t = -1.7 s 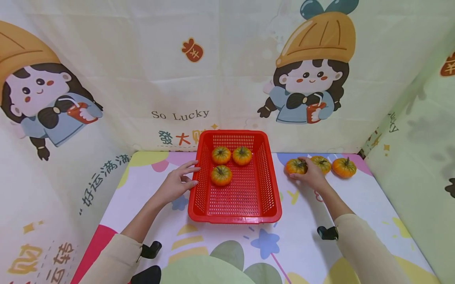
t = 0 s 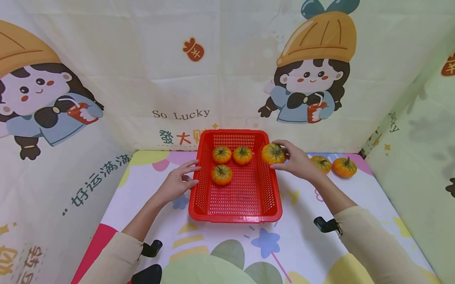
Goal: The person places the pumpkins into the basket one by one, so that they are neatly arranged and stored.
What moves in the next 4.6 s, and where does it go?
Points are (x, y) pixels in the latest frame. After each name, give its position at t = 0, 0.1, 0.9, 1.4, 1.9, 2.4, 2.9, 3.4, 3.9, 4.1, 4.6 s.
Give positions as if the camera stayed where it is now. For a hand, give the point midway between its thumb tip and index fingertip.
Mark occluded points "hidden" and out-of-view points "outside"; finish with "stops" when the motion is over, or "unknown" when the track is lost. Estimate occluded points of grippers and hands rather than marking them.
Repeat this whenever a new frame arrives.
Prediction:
small orange pumpkin: (273, 155) (269, 156) (246, 162) (241, 167) (242, 173) stops
right hand: (272, 155) (268, 156) (244, 163) (240, 169) (241, 175) (241, 178) (241, 177) (240, 175) (248, 167) (257, 162) (291, 154)

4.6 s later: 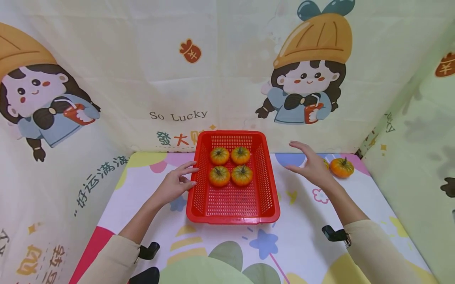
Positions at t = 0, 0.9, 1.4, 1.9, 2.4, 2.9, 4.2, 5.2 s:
small orange pumpkin: (317, 166) (317, 166) (317, 166) (315, 165) (316, 165) (314, 162) (280, 162) (233, 184)
right hand: (288, 155) (318, 156) (317, 159) (317, 163) (318, 162) (314, 161) (278, 163) (230, 187)

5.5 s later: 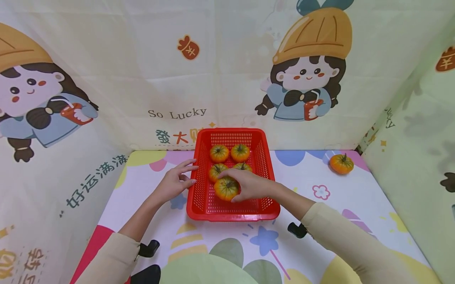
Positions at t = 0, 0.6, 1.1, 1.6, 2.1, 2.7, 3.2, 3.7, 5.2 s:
small orange pumpkin: (227, 189) (219, 200) stops
right hand: (224, 192) (216, 203) (213, 205) (213, 205) (213, 205) (218, 201) (238, 191) (277, 173) (347, 157)

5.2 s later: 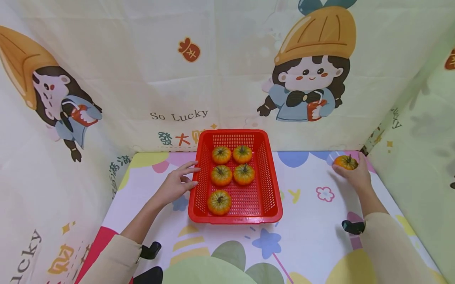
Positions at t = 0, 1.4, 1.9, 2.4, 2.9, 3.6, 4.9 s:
small orange pumpkin: (346, 165) (342, 166) (336, 165) (322, 163) (300, 163) (267, 171) (246, 201)
right hand: (352, 158) (346, 165) (338, 163) (323, 162) (301, 162) (266, 173) (243, 206)

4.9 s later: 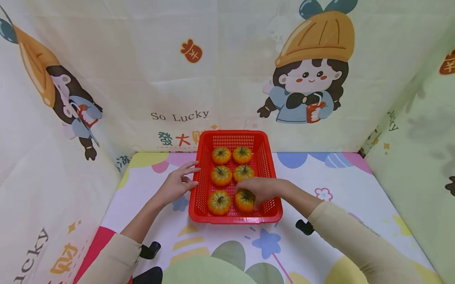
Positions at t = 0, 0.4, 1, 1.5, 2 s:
right hand: (243, 205) (243, 208) (242, 208) (244, 201) (261, 179)

